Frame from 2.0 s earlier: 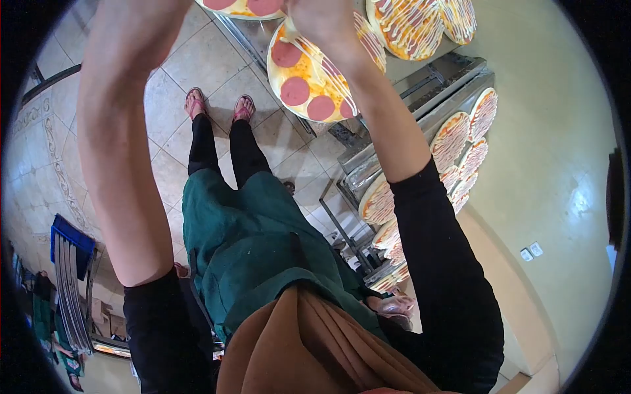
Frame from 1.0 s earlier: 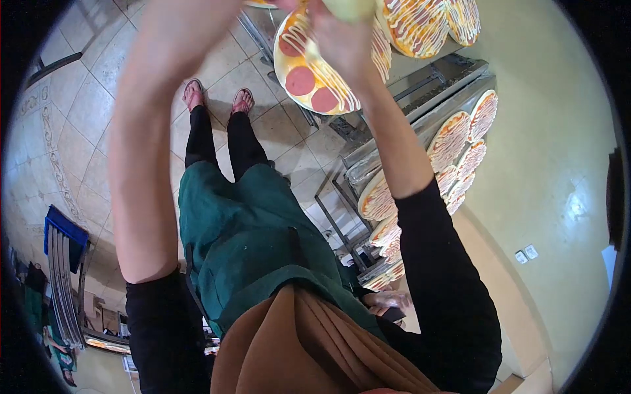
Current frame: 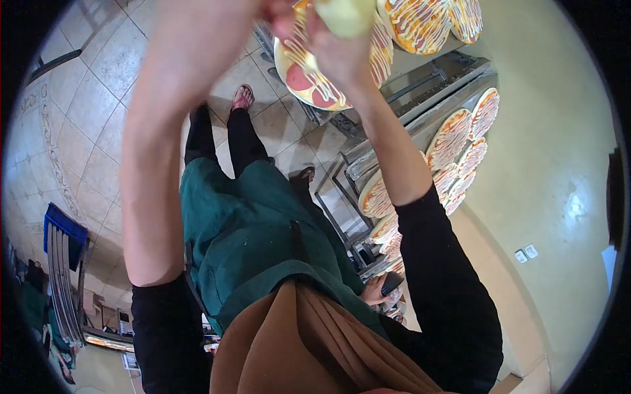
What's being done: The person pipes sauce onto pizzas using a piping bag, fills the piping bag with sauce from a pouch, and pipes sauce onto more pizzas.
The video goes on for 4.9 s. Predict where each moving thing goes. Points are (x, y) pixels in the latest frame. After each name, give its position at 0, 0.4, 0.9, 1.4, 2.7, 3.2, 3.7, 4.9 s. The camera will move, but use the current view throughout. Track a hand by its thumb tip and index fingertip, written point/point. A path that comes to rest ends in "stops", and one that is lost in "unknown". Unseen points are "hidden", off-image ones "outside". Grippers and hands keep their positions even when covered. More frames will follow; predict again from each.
piping bag of pale yellow sauce: (345, 16) (359, 43) (342, 25) hidden hidden hidden hidden hidden
right hand: (316, 15)/(312, 11) (317, 23)/(315, 30) (299, 23)/(298, 14) unknown

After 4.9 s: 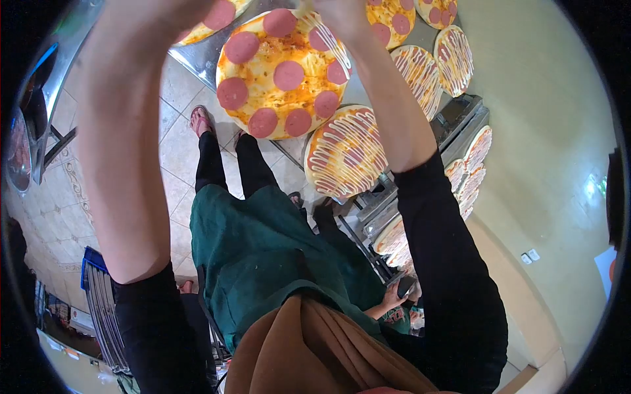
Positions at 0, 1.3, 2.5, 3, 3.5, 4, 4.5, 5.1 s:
piping bag of pale yellow sauce: (307, 14) (383, 44) (360, 60) (323, 9) (225, 34) (262, 38) (302, 46) (288, 48)
left hand: outside outside (334, 6)/(354, 17) outside unknown
right hand: outside (334, 40)/(346, 19) (318, 52)/(326, 35) (285, 13)/outside outside (252, 3)/outside (282, 53)/(278, 34) (269, 53)/(269, 39)

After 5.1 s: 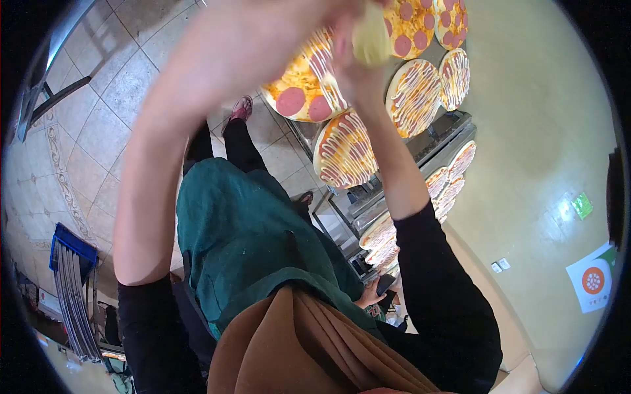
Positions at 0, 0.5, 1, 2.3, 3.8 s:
piping bag of pale yellow sauce: (371, 39) (368, 69) (361, 61) (343, 71) (334, 54)
left hand: outside outside/(391, 8) outside outside outside
right hand: (323, 38)/(327, 26) (323, 61)/(334, 46) (314, 60)/(323, 45) (308, 60)/(313, 53) (296, 46)/(294, 58)

